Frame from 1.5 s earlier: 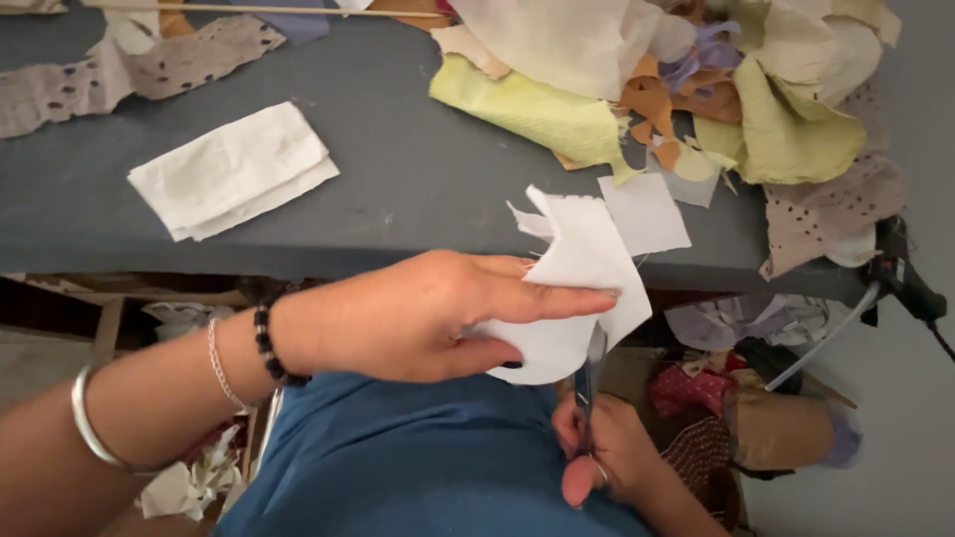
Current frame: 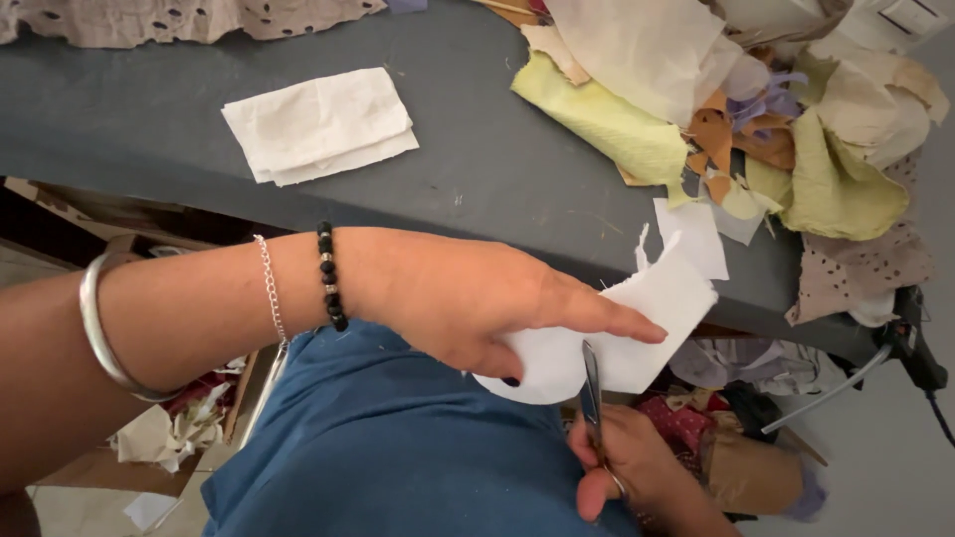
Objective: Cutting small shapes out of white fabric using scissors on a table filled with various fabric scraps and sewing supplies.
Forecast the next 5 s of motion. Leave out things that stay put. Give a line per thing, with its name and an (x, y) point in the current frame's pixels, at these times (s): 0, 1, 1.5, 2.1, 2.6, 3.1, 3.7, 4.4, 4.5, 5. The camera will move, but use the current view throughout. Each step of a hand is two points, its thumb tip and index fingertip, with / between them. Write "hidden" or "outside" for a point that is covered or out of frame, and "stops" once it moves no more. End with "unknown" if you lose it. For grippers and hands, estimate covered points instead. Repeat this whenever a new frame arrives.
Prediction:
white fabric with petal shapes: (604, 336) (599, 347) (624, 338) (652, 257) (651, 265) (646, 269) (645, 265) (638, 260) (634, 260) (628, 249)
metal scissors: (594, 410) (581, 409) (586, 406) (618, 387) (622, 371) (621, 372) (621, 375) (615, 364) stops
left hand: (510, 365)/(660, 337) (502, 384)/(639, 360) (533, 384)/(665, 338) (599, 312)/(656, 292) (608, 317)/(648, 269) (624, 328)/(644, 286) (630, 337)/(654, 283) (636, 332)/(646, 281) (632, 331)/(642, 278) (626, 335)/(635, 267)
right hand: (597, 502)/(593, 459) (589, 496)/(587, 452) (594, 498)/(585, 453) (645, 484)/(592, 441) (649, 469)/(583, 427) (626, 466)/(585, 415) (613, 457)/(594, 407) (612, 448)/(579, 414) (610, 448)/(578, 414) (599, 450)/(577, 420)

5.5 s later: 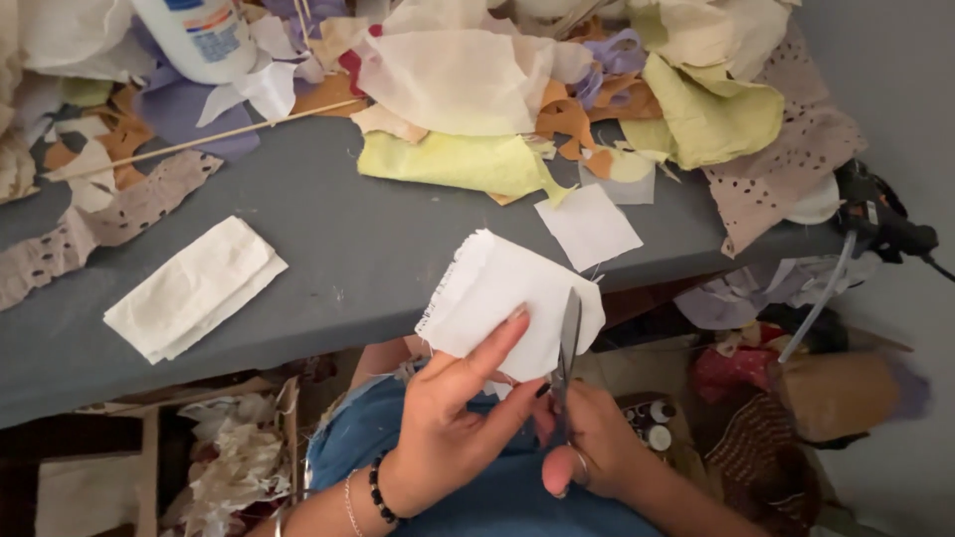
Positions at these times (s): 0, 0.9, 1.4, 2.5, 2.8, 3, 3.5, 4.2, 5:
white fabric with petal shapes: (510, 303) (491, 306) (496, 333) (490, 342) (483, 346) (468, 348) (478, 363) (448, 370) (446, 388)
metal scissors: (564, 376) (554, 386) (548, 400) (551, 393) (552, 390) (553, 390) (546, 399) (542, 399) (536, 400)
left hand: (533, 383)/(516, 320) (494, 397)/(484, 317) (484, 416)/(495, 344) (465, 427)/(475, 334) (443, 433)/(470, 330) (431, 435)/(465, 331) (448, 388)/(491, 346) (417, 397)/(472, 360) (415, 415)/(474, 374)
right hand: (564, 474)/(552, 434) (549, 480)/(554, 450) (555, 496)/(537, 439) (544, 484)/(552, 445) (543, 483)/(557, 444) (548, 489)/(561, 448) (551, 497)/(545, 435) (541, 490)/(559, 448) (556, 491)/(547, 437)

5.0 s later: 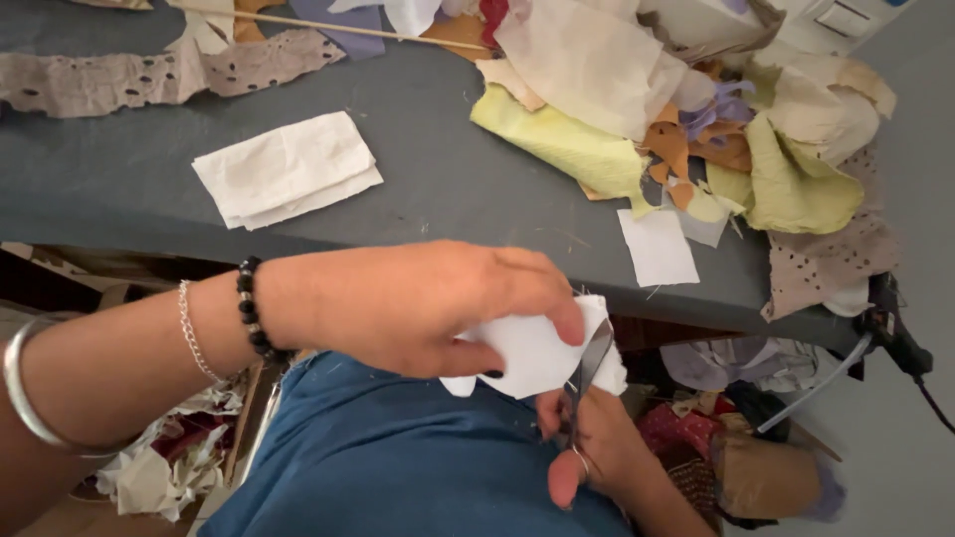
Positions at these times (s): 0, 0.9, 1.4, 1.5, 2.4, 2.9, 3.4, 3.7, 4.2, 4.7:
white fabric with petal shapes: (537, 348) (564, 270) outside outside outside (405, 206) (430, 196) (458, 176) (505, 186) (471, 195)
metal scissors: (579, 391) (645, 298) (799, 0) outside (697, 123) (676, 139) stops
spiky white fabric offcut: hidden hidden (597, 204) (591, 188) (596, 201) (618, 109) stops
left hand: (494, 363)/(573, 343) (555, 281)/(669, 265) outside outside outside (357, 218)/(359, 154) (487, 253)/(500, 223) (533, 219)/(533, 169) (502, 171)/(505, 176) (567, 240)/(572, 219)
right hand: (574, 481)/(556, 432) (661, 416)/(620, 363) (767, 129)/(748, 131) (754, 103)/(744, 117) (730, 94)/(706, 72) (589, 228)/(583, 217) (561, 228)/(549, 218) (601, 165)/(595, 185) (666, 107)/(671, 115) (661, 174)/(664, 172)

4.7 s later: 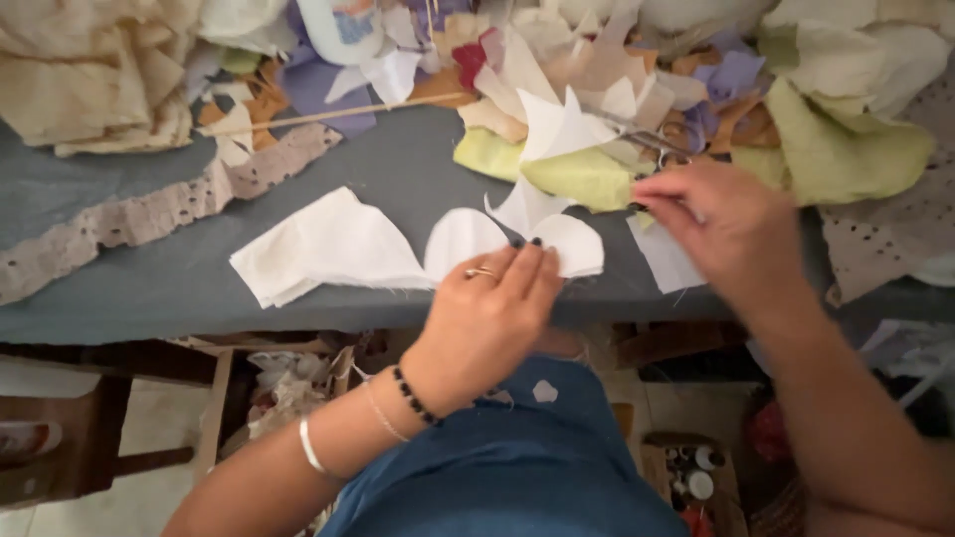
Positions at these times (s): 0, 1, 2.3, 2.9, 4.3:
white fabric with petal shapes: (463, 243) (501, 243) stops
wooden skewer: (336, 113) (336, 113) (255, 80) (356, 45) (312, 149)
orange fabric piece: (440, 88) (440, 88) (449, 43) (484, 38) (454, 164)
left hand: (553, 274)/(554, 253) (411, 86)/(404, 99) (379, 70)/(385, 48) (444, 42)/outside (437, 151)/(448, 149)
right hand: (642, 189)/(644, 186) (559, 93)/(551, 65) (499, 31)/(486, 30) (521, 13)/(511, 5) (538, 20)/(527, 21)

